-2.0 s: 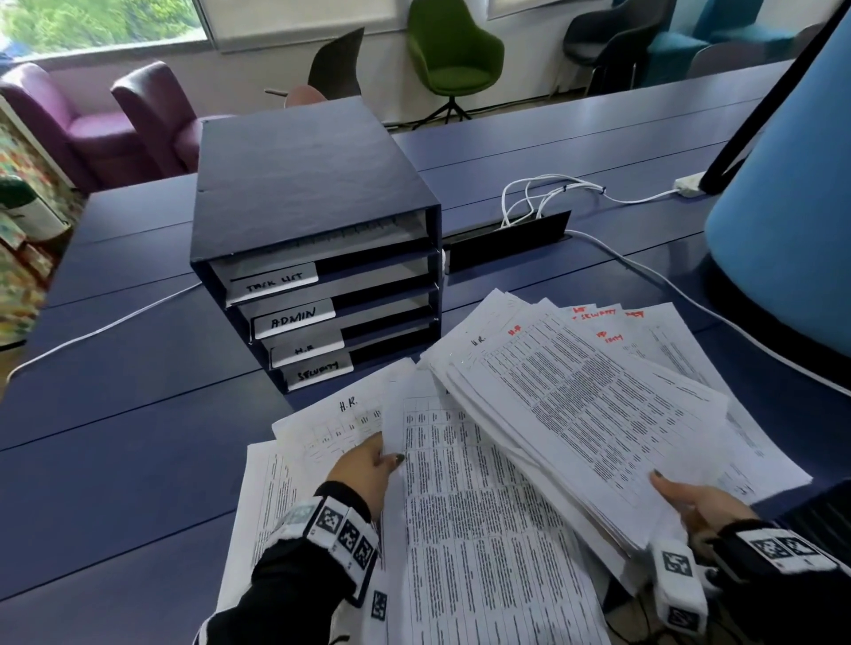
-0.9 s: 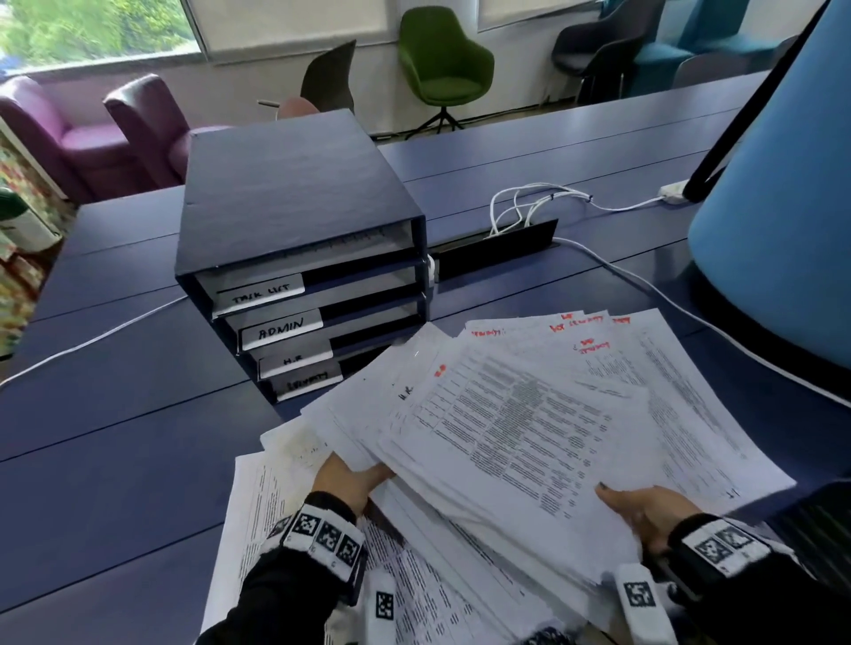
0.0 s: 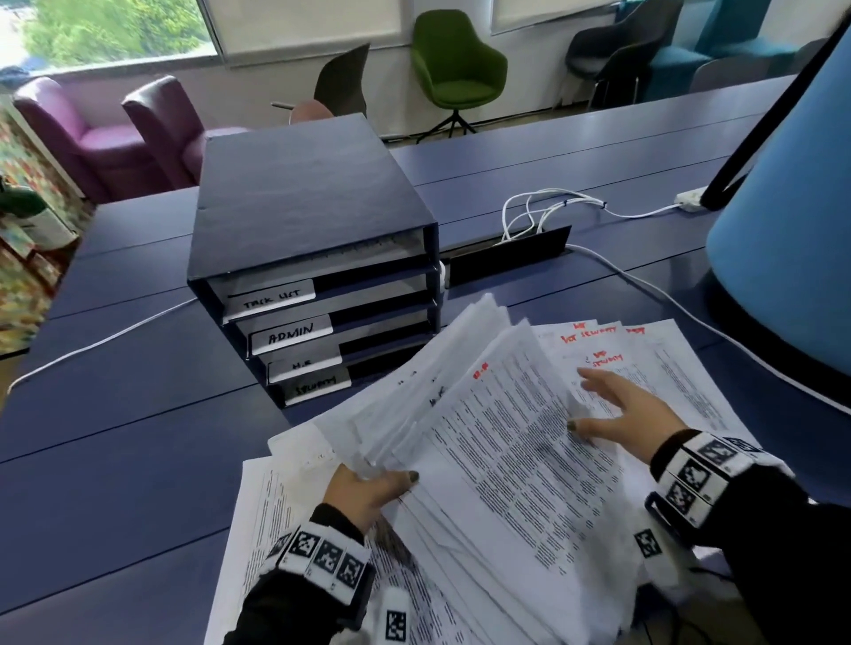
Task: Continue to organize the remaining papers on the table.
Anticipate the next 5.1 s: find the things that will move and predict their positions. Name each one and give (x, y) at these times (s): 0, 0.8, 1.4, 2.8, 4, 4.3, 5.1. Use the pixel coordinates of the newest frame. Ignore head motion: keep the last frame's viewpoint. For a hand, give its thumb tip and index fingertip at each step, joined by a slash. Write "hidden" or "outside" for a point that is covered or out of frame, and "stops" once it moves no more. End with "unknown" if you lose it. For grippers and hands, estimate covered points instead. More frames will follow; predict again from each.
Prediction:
stack of papers marked H.R.: (505, 472) (521, 493) (529, 484) (591, 482) (593, 492) (610, 482) (497, 458)
sheet marked H.R. in black: (303, 459) (303, 459) (303, 459) (336, 435) (308, 382) (300, 365) hidden
left hand: (421, 481)/(409, 452) (361, 416)/(400, 444) (450, 502)/(429, 500) (305, 461)/(276, 451) unknown
right hand: (563, 429)/(573, 374) (565, 443)/(565, 423) (568, 447)/(559, 423) (605, 414)/(619, 398) (633, 440)/(633, 418) (640, 430)/(654, 421) (560, 407)/(554, 402)

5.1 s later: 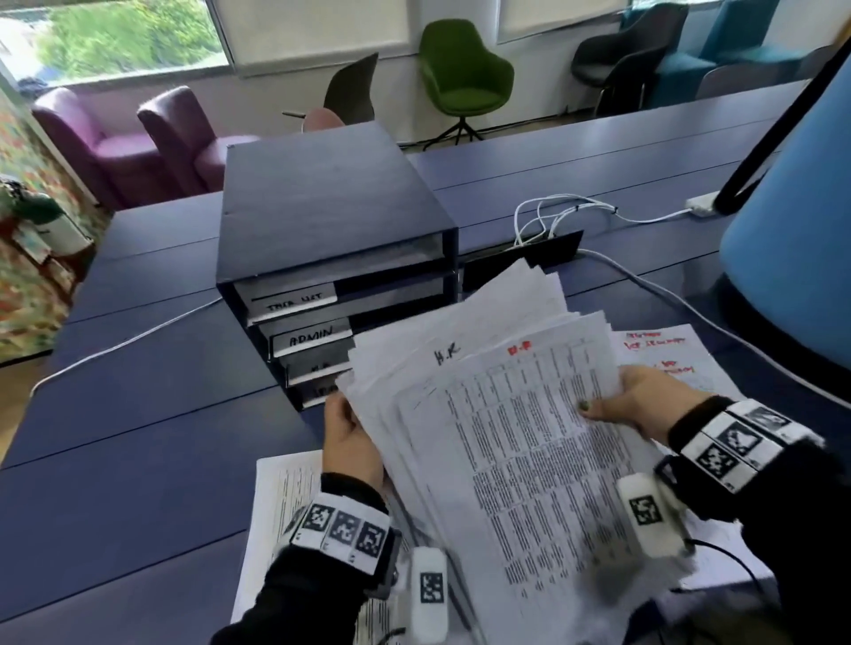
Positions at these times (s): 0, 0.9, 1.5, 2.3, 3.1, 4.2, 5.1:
stack of papers marked H.R.: (519, 459) (479, 412) (519, 429) (520, 405) (481, 394) (500, 351) (491, 314)
left hand: (385, 401)/(374, 380) (404, 431)/(394, 391) (394, 445)/(394, 424) (420, 444)/(405, 411) (390, 387)/(390, 368) (414, 398)/(401, 364) (396, 363)/(412, 355)
right hand: (580, 409)/(574, 404) (500, 350)/(496, 345) (678, 460)/(662, 395) (606, 416)/(619, 395) (605, 418)/(618, 416) (548, 381)/(565, 358) (538, 379)/(527, 370)

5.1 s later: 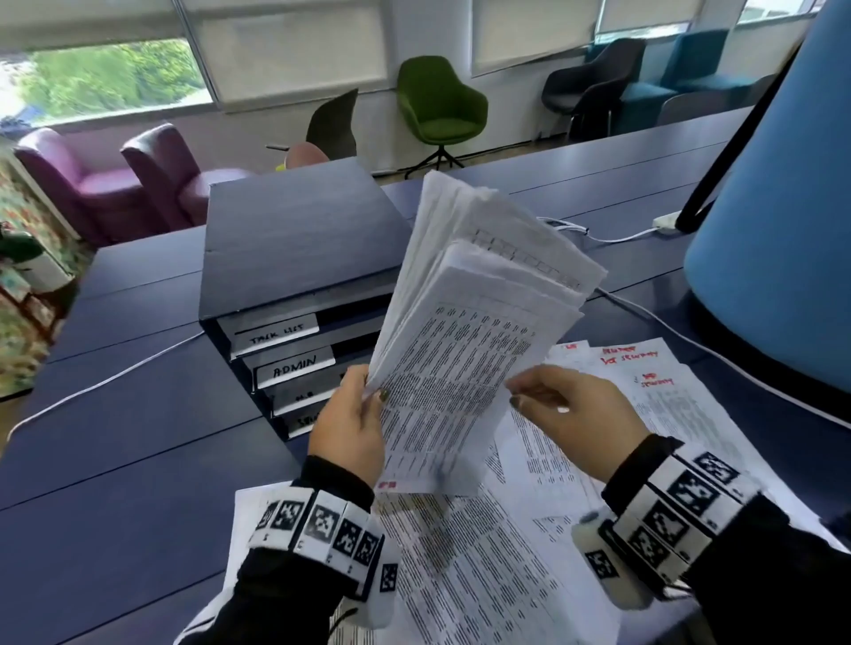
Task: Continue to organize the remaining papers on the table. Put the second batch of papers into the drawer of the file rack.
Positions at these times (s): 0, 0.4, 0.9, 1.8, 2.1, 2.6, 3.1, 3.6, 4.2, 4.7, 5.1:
stack of papers marked H.R.: (465, 339) (457, 404) (452, 461) (449, 468) (405, 470) (412, 476) (391, 476) (392, 496) (394, 443) (355, 416) (352, 372)
left hand: (376, 390)/(391, 382) (417, 394)/(434, 379) (424, 414)/(405, 403) (328, 435)/(322, 431) (286, 412)/(285, 420) (293, 434)/(299, 449) (291, 421)/(299, 433) (290, 464)/(296, 473) (321, 444)/(326, 456) (298, 451)/(303, 445) (309, 414)/(298, 402)
right hand: (512, 400)/(502, 392) (477, 406)/(449, 345) (485, 399)/(474, 393) (509, 415)/(502, 404) (476, 428)/(473, 426) (468, 449)/(469, 446) (457, 448)/(461, 450) (458, 470)/(461, 469) (445, 409)/(446, 412) (409, 401)/(411, 407) (412, 369)/(413, 357)

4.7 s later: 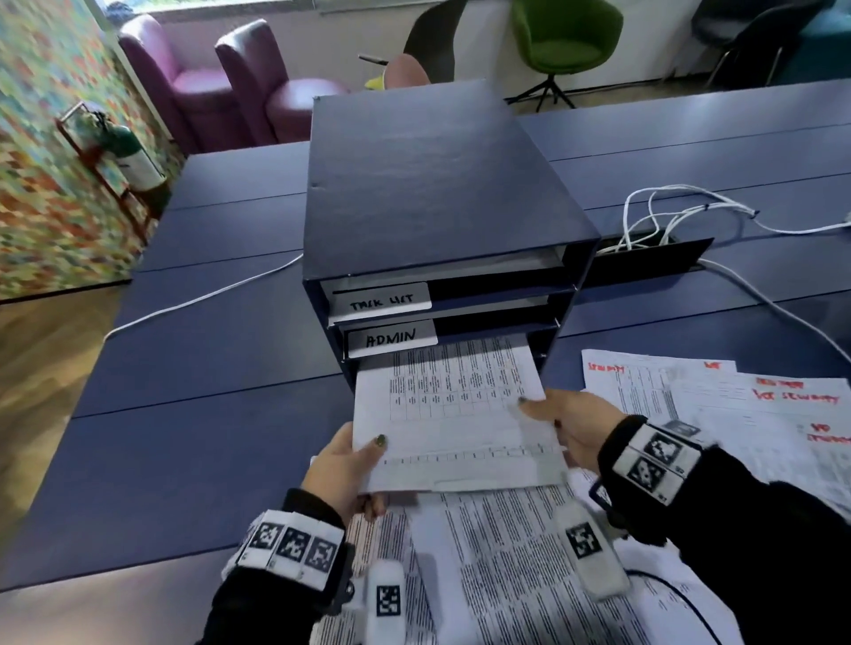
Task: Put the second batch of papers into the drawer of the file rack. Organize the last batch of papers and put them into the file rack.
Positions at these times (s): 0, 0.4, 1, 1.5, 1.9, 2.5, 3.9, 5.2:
stack of papers marked H.R.: (452, 412) (456, 361) (447, 362) (447, 357) (461, 347) stops
sheet marked ADMIN in red: (519, 565) (519, 565) (519, 565) (519, 565) (519, 565) (519, 565) (666, 597) (730, 550)
printed sheet with text columns: hidden hidden hidden hidden hidden (347, 513) (347, 513) (483, 540)
left hand: (383, 437)/(386, 428) (398, 395)/(390, 383) (403, 428)/(396, 377) (429, 401)/(414, 356) (416, 424)/(421, 369) (413, 548)/(389, 499) (547, 515)/(570, 507) (511, 545)/(444, 502)
right hand: (514, 404)/(512, 409) (524, 367)/(527, 353) (513, 426)/(493, 364) (517, 404)/(489, 345) (549, 416)/(508, 382) (614, 560)/(622, 521) (769, 505)/(743, 503) (806, 518)/(794, 509)

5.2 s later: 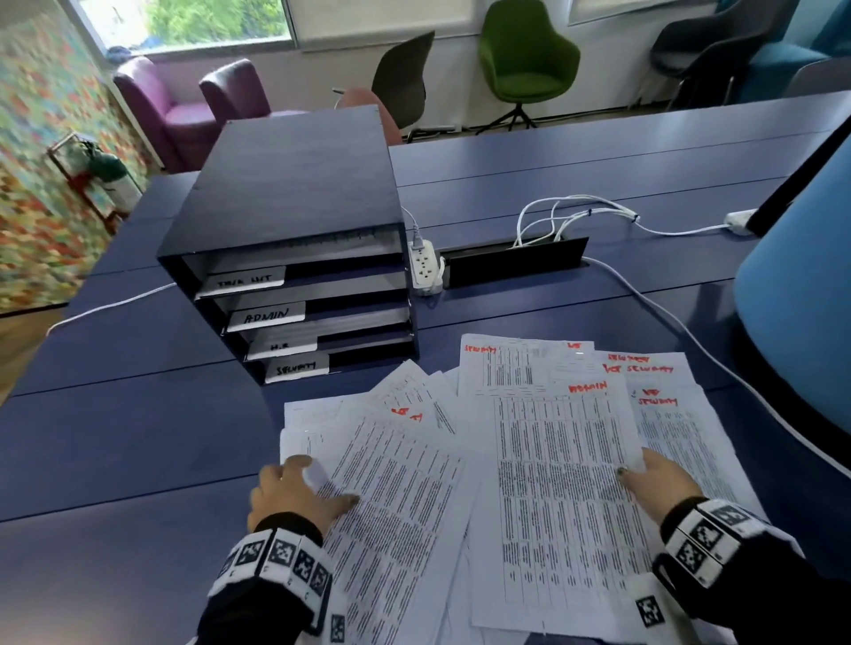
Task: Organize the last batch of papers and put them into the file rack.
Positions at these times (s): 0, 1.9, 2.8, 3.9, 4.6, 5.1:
sheet marked ADMIN in red: (558, 499) hidden (567, 485) (581, 470) (579, 467) (584, 474)
printed sheet with text columns: (392, 519) (442, 492) (457, 534) (486, 531) stops
sheet marked SECURITY in red: (406, 419) (406, 419) (370, 503) (347, 483) (358, 478) (324, 435)
left hand: (358, 491)/(310, 459) (377, 452)/(385, 434) (330, 475)/(302, 459) (253, 447)/(260, 433) (271, 430)/(274, 418) (222, 384)/(227, 370)

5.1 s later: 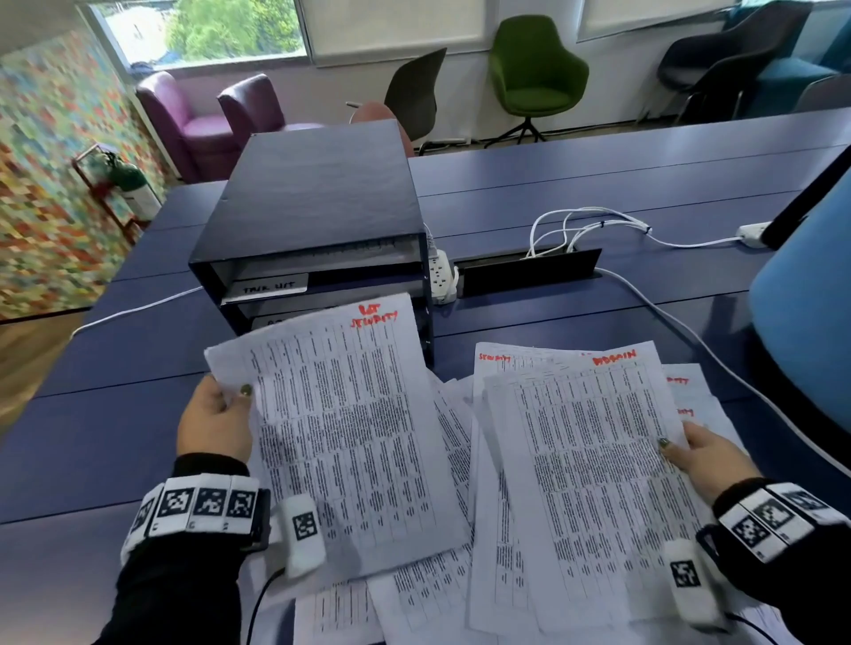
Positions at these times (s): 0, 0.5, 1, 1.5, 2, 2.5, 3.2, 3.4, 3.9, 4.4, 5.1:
sheet marked ADMIN in red: (598, 485) (593, 491) (577, 518) (573, 517) (567, 516) (588, 500) (624, 466) (614, 466) (608, 477) (587, 497) (584, 497)
sheet marked SECURITY in red: (346, 439) (446, 527) (440, 539) (440, 539) (440, 539) (440, 539) (440, 539) hidden hidden hidden hidden
papers marked SECURITY in blue: (432, 579) (432, 579) (432, 579) (364, 464) (366, 463) (361, 400) (396, 418) (436, 495) (450, 505) (432, 509) (432, 509)
sheet marked ADMIN in black: (325, 426) (325, 426) (325, 426) (325, 426) (325, 426) (325, 426) (325, 426) (325, 426) (325, 426) (351, 459) (348, 313)
left hand: (247, 387)/(252, 374) (360, 477)/(368, 456) (389, 466)/(397, 476) (353, 481)/(335, 476) (368, 476)/(362, 476) (307, 394)/(318, 378) (311, 383)/(316, 372) (372, 455)/(370, 441) (408, 478)/(391, 458) (330, 452)/(324, 458) (239, 318)/(252, 306)
right hand: (659, 441)/(647, 428) (632, 448)/(639, 448) (631, 469)/(636, 471) (628, 464)/(644, 458) (626, 466)/(643, 454) (645, 471)/(635, 456) (675, 465)/(662, 456) (669, 461)/(656, 455) (661, 467)/(646, 452) (629, 451)/(635, 453) (633, 450)/(635, 456)

